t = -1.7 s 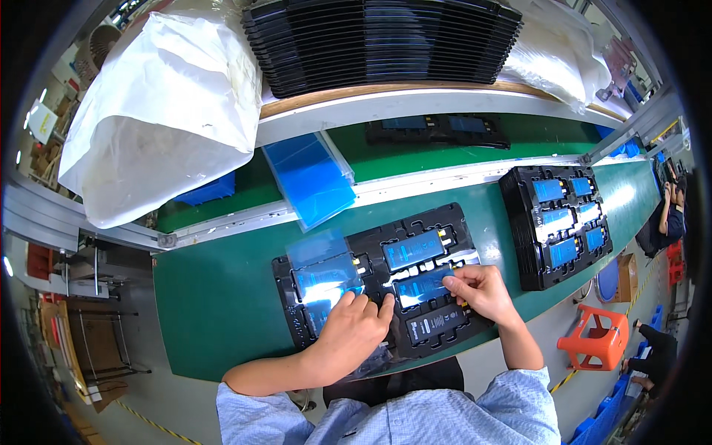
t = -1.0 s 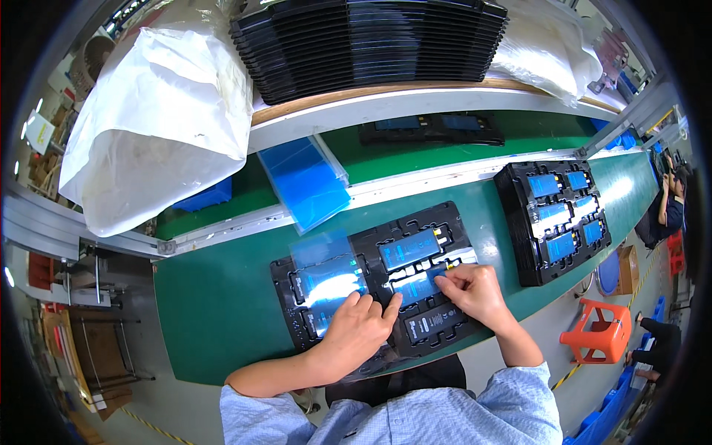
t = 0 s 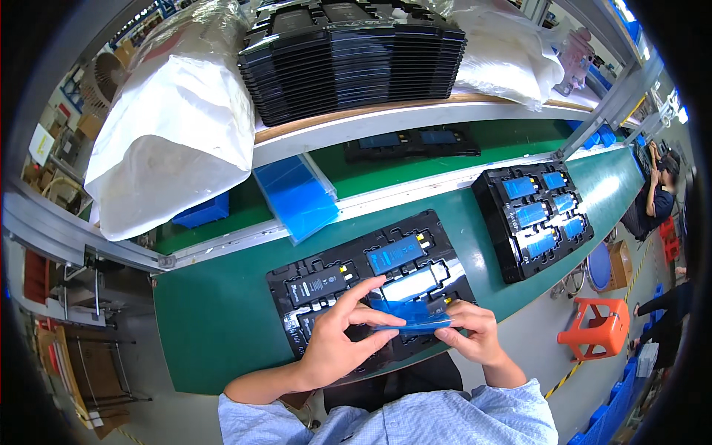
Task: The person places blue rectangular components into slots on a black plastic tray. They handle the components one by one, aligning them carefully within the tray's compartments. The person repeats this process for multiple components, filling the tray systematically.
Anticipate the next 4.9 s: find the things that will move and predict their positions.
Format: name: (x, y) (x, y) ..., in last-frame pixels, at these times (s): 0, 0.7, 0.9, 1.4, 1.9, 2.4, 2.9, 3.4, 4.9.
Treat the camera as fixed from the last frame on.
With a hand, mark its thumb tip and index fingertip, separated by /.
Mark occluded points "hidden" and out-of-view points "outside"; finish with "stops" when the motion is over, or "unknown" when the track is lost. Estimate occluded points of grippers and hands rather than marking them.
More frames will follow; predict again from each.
blue film strip: (418, 324) (411, 315) (411, 318) (426, 319) (421, 320) (420, 321) (419, 321) (421, 321) (429, 308)
clear backing sheet for blue films: (403, 313) (399, 310) (395, 317) (384, 358) (373, 390) (374, 389) (374, 388) (371, 387) (390, 377)
left hand: (393, 335)/(380, 276) (393, 333)/(378, 283) (396, 332)/(384, 303) (348, 361)/(360, 339) (368, 359)/(388, 335) (371, 357)/(389, 335) (375, 354)/(395, 333) (374, 352)/(393, 333) (371, 372)/(371, 360)
right hand: (434, 334)/(437, 324) (431, 326)/(428, 319) (438, 320)/(435, 315) (448, 310)/(451, 317) (443, 310)/(447, 315) (442, 312)/(445, 315) (439, 311)/(444, 313) (444, 304)/(457, 306) (412, 375)/(410, 360)

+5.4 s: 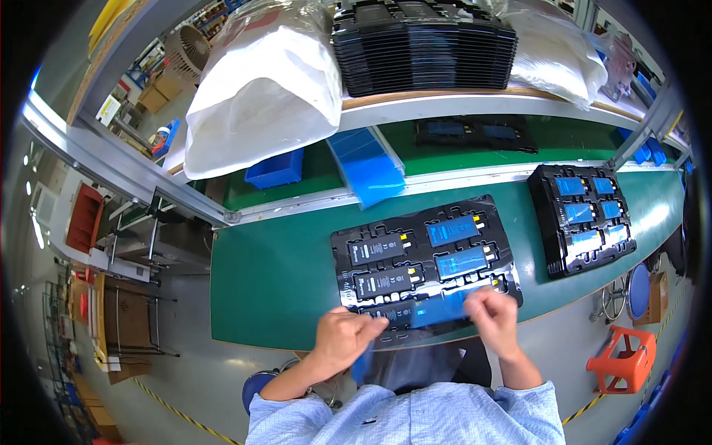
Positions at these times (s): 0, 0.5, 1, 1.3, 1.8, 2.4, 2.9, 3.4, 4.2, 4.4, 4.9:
black plastic battery tray: (425, 274) (434, 269) (450, 267) stops
blue film strip: (441, 309) (472, 258) (404, 248) (407, 250) (406, 250) (401, 249) (405, 245) stops
blue film strip: hidden hidden hidden hidden hidden hidden hidden (397, 264) (402, 245) (399, 245) (418, 274)
clear backing sheet for blue films: (389, 358) (382, 345) (378, 339) (372, 338) (370, 333) (375, 328) (385, 271) (393, 280) (397, 279) (395, 285) (339, 351)
left hand: (383, 322)/(368, 334) (371, 302)/(354, 271) (384, 293)/(374, 269) (378, 295)/(375, 269) (377, 289)/(373, 268) (374, 287)/(384, 261) (376, 277)/(383, 240) (385, 275)/(386, 225) (380, 252)/(378, 228) (381, 248)/(374, 224) (371, 314)/(372, 301)
right hand: (465, 304)/(464, 307) (492, 253)/(489, 258) (422, 237)/(427, 244) (422, 241)/(426, 247) (423, 240)/(426, 247) (417, 241)/(424, 244) (415, 278)/(412, 258) (408, 284)/(410, 272) (424, 252)/(426, 261) (423, 248)/(424, 247) (438, 268)/(442, 275)

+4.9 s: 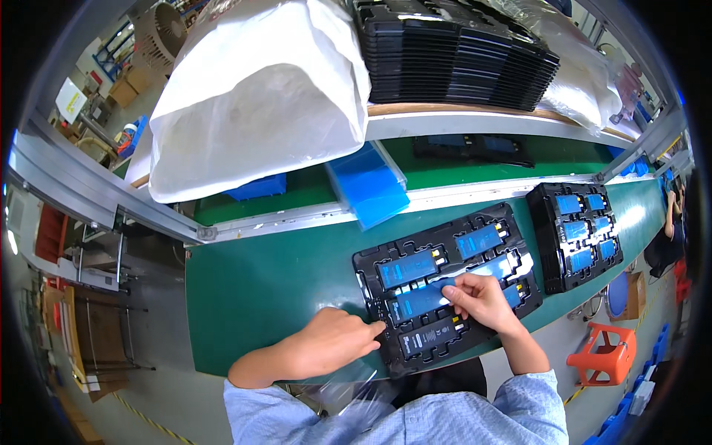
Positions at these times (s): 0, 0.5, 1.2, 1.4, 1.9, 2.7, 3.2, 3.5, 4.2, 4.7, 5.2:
blue film strip: hidden hidden hidden hidden hidden (428, 326) (409, 351) (412, 377) (404, 346) (427, 351) (464, 315)
clear backing sheet for blue films: (347, 387) (346, 396) (346, 396) (346, 395) (347, 394) (416, 345) (404, 360) (399, 388) (403, 360) (406, 378) (347, 329)
left hand: (380, 346)/(377, 330) (378, 339)/(379, 318) (362, 343)/(384, 311) (361, 344)/(383, 310) (366, 342)/(386, 310) (409, 338)/(421, 305) (416, 353)/(422, 336) (421, 380)/(444, 364) (408, 353)/(404, 345) (409, 312)/(430, 321) (346, 319)/(352, 308)
right hand: (446, 292)/(447, 297) (438, 298)/(441, 303) (436, 299)/(442, 306) (436, 299)/(441, 304) (434, 299)/(439, 301) (444, 320)/(430, 321) (429, 347)/(419, 347) (428, 378)/(425, 377) (421, 355)/(417, 343) (445, 338)/(440, 335) (486, 311)/(486, 312)

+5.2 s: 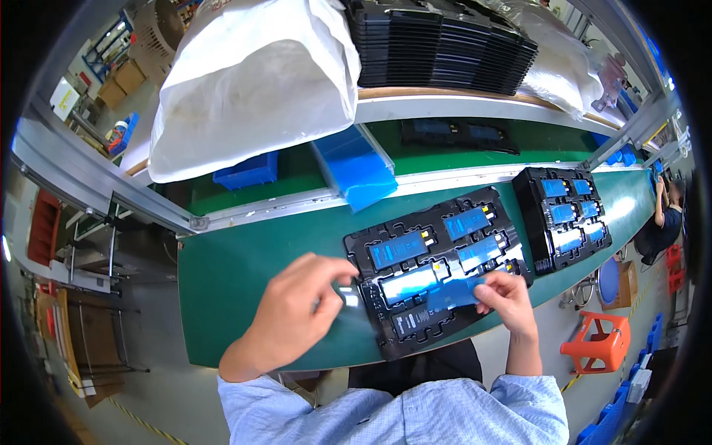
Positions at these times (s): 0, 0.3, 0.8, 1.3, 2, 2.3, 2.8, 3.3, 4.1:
blue film strip: (455, 293) (425, 316) (420, 319) (419, 319) (420, 315) (422, 317) (422, 317) (411, 317) (413, 316)
clear backing sheet for blue films: (339, 306) (304, 324) (304, 325) (305, 324) (308, 324) (308, 327) (327, 348) (343, 364) (344, 372)
left hand: (338, 297)/(344, 284) (357, 354)/(382, 329) (351, 357)/(384, 327) (357, 354)/(386, 326) (366, 351)/(396, 325) (375, 347)/(393, 325) (376, 329)/(335, 288) (349, 320)/(328, 297) (341, 317)/(329, 303)
right hand: (477, 289)/(477, 290) (448, 308)/(450, 311) (442, 311)/(445, 313) (441, 310)/(444, 312) (446, 305)/(455, 304) (523, 253)/(531, 259) (511, 255)/(521, 261) (515, 245)/(507, 249) (514, 246)/(500, 247)

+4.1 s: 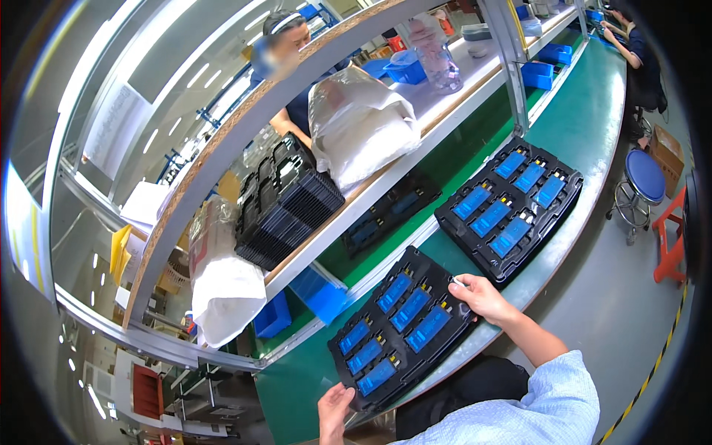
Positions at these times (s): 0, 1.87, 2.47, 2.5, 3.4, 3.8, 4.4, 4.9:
black plastic battery tray: (390, 333) (510, 197) stops
blue film strip: (409, 309) (528, 175) stops
blue film strip: (427, 328) (548, 190) stops
blue film strip: (354, 337) (470, 201) stops
blue film strip: (364, 356) (489, 216) stops
blue film strip: (376, 377) (509, 234) stops
clear backing sheet for blue films: (369, 428) (411, 350) (407, 423) (407, 423) hidden hidden hidden hidden
clear backing sheet for blue films: hidden hidden hidden hidden hidden hidden (396, 205) (359, 273)
left hand: (351, 391)/(345, 385) (416, 385)/(402, 348) (402, 441)/(402, 441) (403, 439)/(402, 440) (323, 332)/(324, 327) (325, 311)/(330, 313) (323, 312)/(323, 311) (324, 307)/(302, 302)
right hand: (450, 285)/(447, 291) (414, 349)/(415, 348) (350, 282)/(366, 281) (351, 284)/(366, 283) (344, 287)/(354, 293) (349, 282)/(355, 282) (394, 197)/(393, 201) (371, 273)/(370, 273)

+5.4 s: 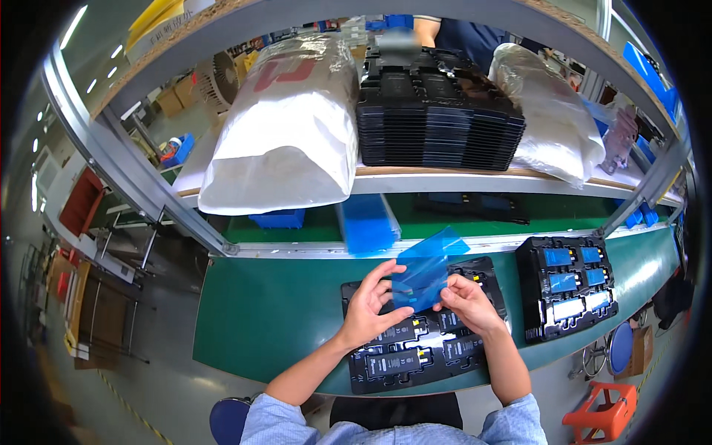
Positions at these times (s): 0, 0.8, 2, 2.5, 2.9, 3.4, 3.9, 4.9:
clear backing sheet for blue films: (424, 270) (418, 273) (410, 270) (407, 282) (411, 282) (406, 289) (308, 302) (366, 285)
blue film strip: hidden hidden hidden hidden hidden (412, 301) (455, 272) (442, 298)
left hand: (409, 315)/(393, 260) (407, 324)/(403, 278) (380, 308)/(381, 288) (364, 287)/(360, 270) (390, 286)/(389, 281) (398, 305)/(388, 305) (356, 300)/(339, 307) (397, 325)/(412, 304)
right hand: (445, 291)/(438, 292) (446, 286)/(440, 288) (426, 303)/(421, 295) (440, 299)/(446, 273) (439, 297)/(436, 292) (442, 305)/(435, 298) (472, 267)/(472, 275) (462, 287)/(462, 292)

